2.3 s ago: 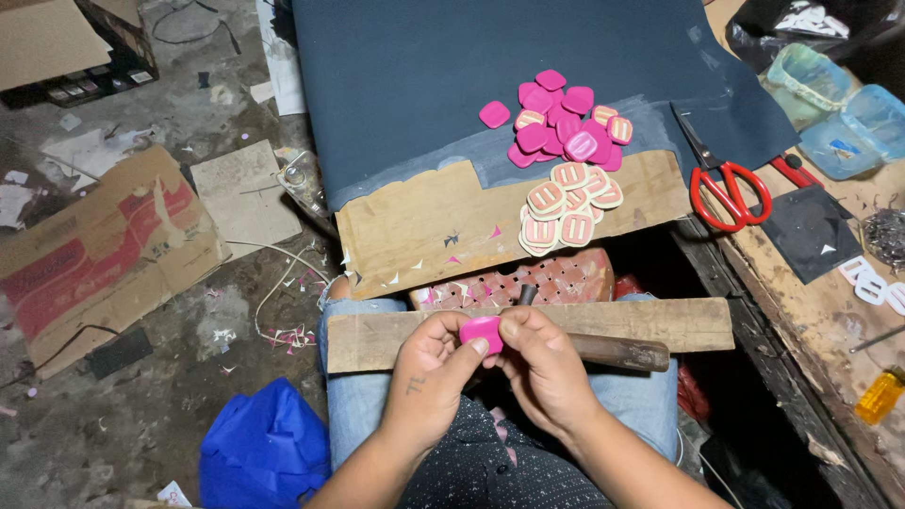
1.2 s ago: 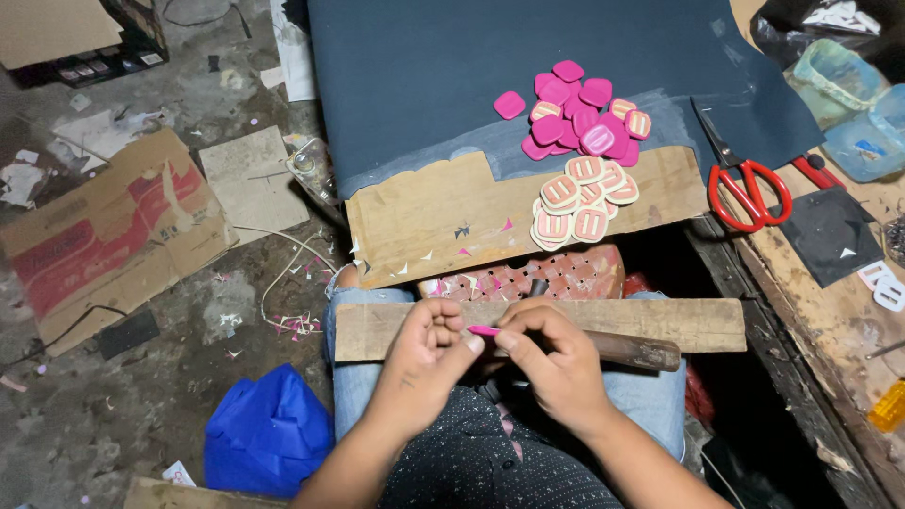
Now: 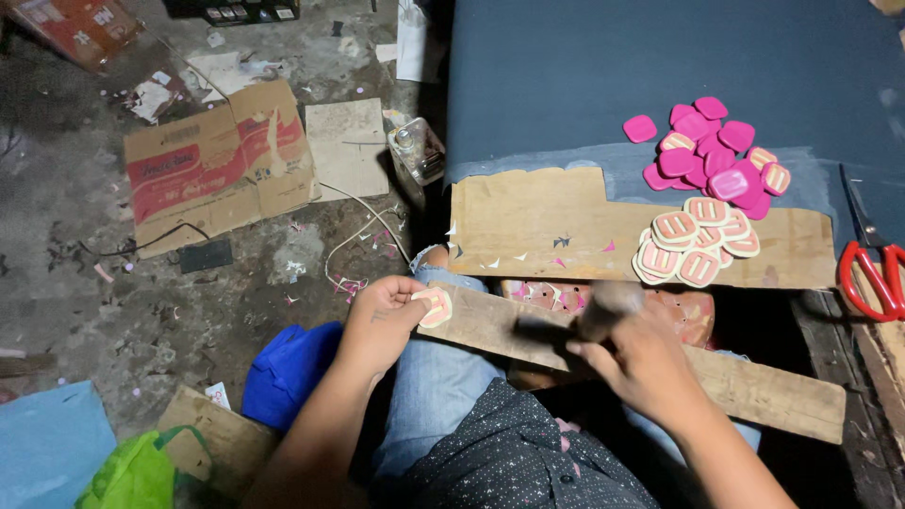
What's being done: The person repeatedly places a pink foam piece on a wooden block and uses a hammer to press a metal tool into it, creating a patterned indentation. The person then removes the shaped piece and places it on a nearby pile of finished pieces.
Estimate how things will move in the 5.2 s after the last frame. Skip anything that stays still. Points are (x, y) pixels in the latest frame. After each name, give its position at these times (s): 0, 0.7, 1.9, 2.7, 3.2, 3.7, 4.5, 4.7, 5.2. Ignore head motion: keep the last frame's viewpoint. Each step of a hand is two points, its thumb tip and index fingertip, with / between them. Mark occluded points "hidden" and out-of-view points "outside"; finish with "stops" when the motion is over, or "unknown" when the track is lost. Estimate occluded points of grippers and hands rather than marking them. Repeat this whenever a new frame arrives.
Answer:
wooden-handled hammer: (597, 320) (449, 239) (455, 250) (446, 237) (460, 253) (443, 259) (458, 242) (458, 253) (447, 250)
right hand: (571, 352)/(588, 330) (466, 301)/(487, 276) (471, 311)/(488, 285) (459, 303)/(467, 275) (469, 311)/(476, 282) (471, 313)/(479, 286) (463, 308)/(471, 284) (466, 315)/(475, 293) (466, 313)/(476, 294)

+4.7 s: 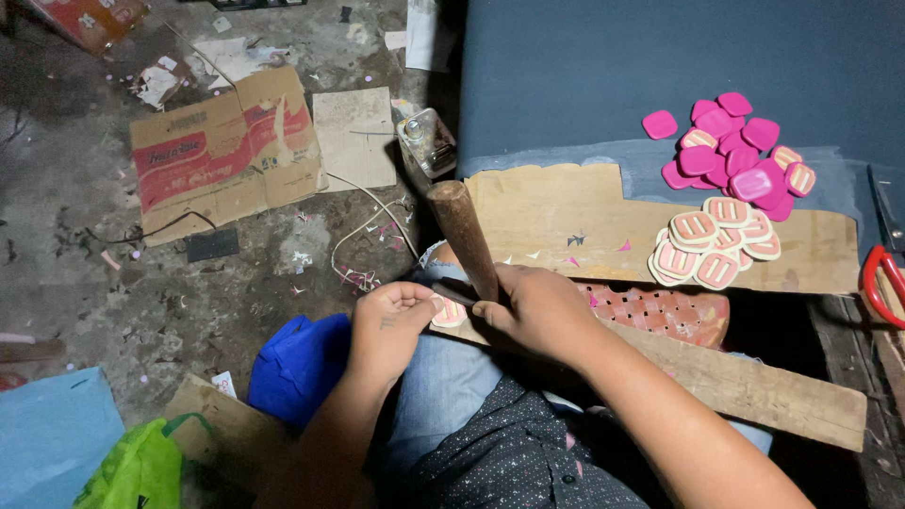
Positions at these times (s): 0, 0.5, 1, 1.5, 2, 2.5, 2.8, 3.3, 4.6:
wooden-handled hammer: (470, 250) (459, 247) (456, 245) (451, 236) (462, 236) (460, 245) (471, 254) (463, 236) (457, 238)

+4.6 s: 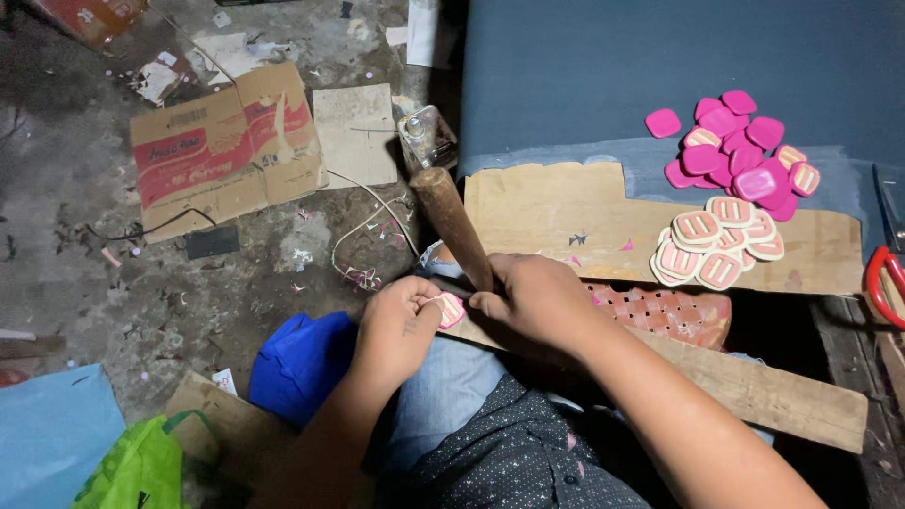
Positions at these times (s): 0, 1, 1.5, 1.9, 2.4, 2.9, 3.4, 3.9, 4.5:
pink and cream foam piece: (448, 310) (443, 312) (449, 314) (450, 311) (445, 312) (444, 308) (449, 315) (467, 317) (533, 332)
wooden-handled hammer: (458, 236) (474, 265) (466, 255) (461, 240) (478, 249) (454, 241) (457, 260) (673, 366) (656, 397)
left hand: (438, 304)/(439, 303) (434, 302)/(437, 300) (436, 303)/(435, 298) (434, 300)/(434, 293) (449, 317)/(435, 303) (454, 315)/(446, 307) (457, 312)/(432, 304) (474, 338)/(466, 313) (534, 358)/(533, 340)
right hand: (474, 305)/(487, 285) (480, 321)/(489, 299) (481, 315)/(488, 292) (475, 309)/(487, 291) (482, 314)/(490, 293) (471, 304)/(485, 287) (482, 318)/(489, 299) (624, 297)/(604, 284) (647, 408)/(650, 327)

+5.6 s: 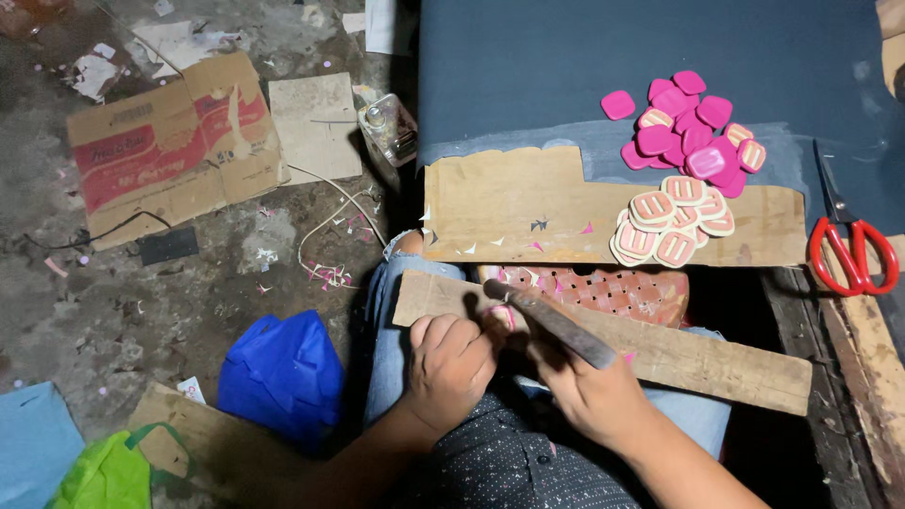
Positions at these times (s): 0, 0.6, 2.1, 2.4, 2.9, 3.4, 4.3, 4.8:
pink and cream foam piece: (502, 318) (495, 325) (495, 327) (496, 327) (499, 335) (501, 329) (514, 335) (504, 322)
wooden-handled hammer: (559, 353) (583, 330) (555, 351) (552, 349) (563, 353) (562, 353) (590, 359) (621, 377)
left hand: (492, 349)/(494, 343) (496, 351)/(495, 334) (504, 344)/(496, 333) (516, 346)/(500, 337) (503, 358)/(504, 342) (515, 358)/(509, 338) (518, 362)/(522, 347) (501, 319)/(500, 305)
right hand: (536, 345)/(519, 310) (566, 350)/(560, 297) (552, 364)/(553, 349) (544, 364)/(543, 348) (557, 368)/(553, 347) (563, 367)/(561, 339) (577, 373)/(574, 343) (615, 364)/(603, 327)

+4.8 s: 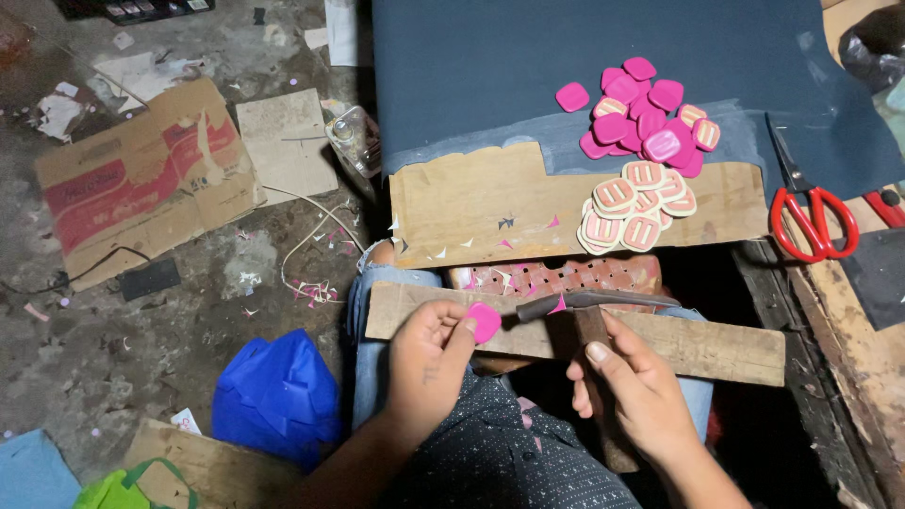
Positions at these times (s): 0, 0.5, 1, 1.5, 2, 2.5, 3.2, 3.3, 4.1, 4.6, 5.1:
pink and cream foam piece: (482, 322) (491, 330) (482, 319) (494, 328) (599, 223) (628, 93) stops
pink and cream foam piece: (602, 228) (602, 228) (602, 228) (602, 228) (602, 228) (602, 228) (595, 194) (594, 192) (497, 296) (509, 316) (512, 331)
wooden-handled hammer: (601, 365) (607, 366) (586, 341) (585, 346) (624, 356) stops
left hand: (479, 320)/(477, 306) (491, 328)/(503, 327) (462, 309)/(483, 312) (484, 332)/(488, 314) (493, 308)/(491, 289) (489, 310)/(487, 291) (487, 312)/(487, 293) (487, 311)/(487, 292) (497, 301)/(499, 281) (508, 325)/(515, 318) (513, 338)/(514, 329)
right hand: (597, 353)/(583, 317) (600, 345)/(581, 313) (573, 362)/(570, 312) (563, 369)/(563, 322) (606, 217)/(603, 215) (596, 206)/(629, 196) (585, 206)/(608, 189) (591, 203)/(602, 195) (511, 289)/(511, 283) (530, 308)/(527, 309) (538, 319)/(535, 324)

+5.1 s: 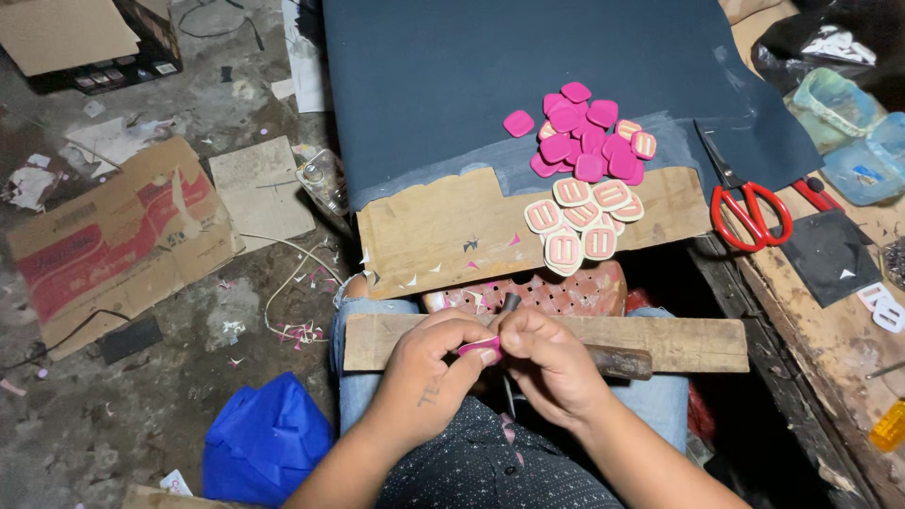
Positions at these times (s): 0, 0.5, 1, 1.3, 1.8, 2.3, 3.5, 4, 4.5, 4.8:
pink and cream foam piece: (479, 348) (486, 350) (487, 339) (481, 349) (480, 361) (482, 358) (485, 359) (479, 366) (443, 337) (365, 340)
wooden-handled hammer: (598, 361) (598, 361) (598, 361) (598, 361) (598, 361) (598, 361) (598, 361) (598, 361) (582, 357) (576, 352)
left hand: (488, 355)/(488, 347) (489, 355)/(488, 349) (491, 350)/(488, 331) (486, 349)/(490, 352) (489, 368)/(486, 364) (486, 363)/(490, 359) (494, 366)/(496, 356) (487, 371)/(492, 363) (441, 345)/(444, 323) (368, 344)/(371, 323)
right hand: (511, 334)/(510, 339) (519, 334)/(511, 339) (520, 329)/(514, 336) (513, 338)/(508, 344) (511, 345)/(507, 349) (514, 341)/(506, 348) (514, 339)/(510, 347) (505, 350)/(500, 358) (516, 382)/(514, 342) (632, 386)/(621, 334)

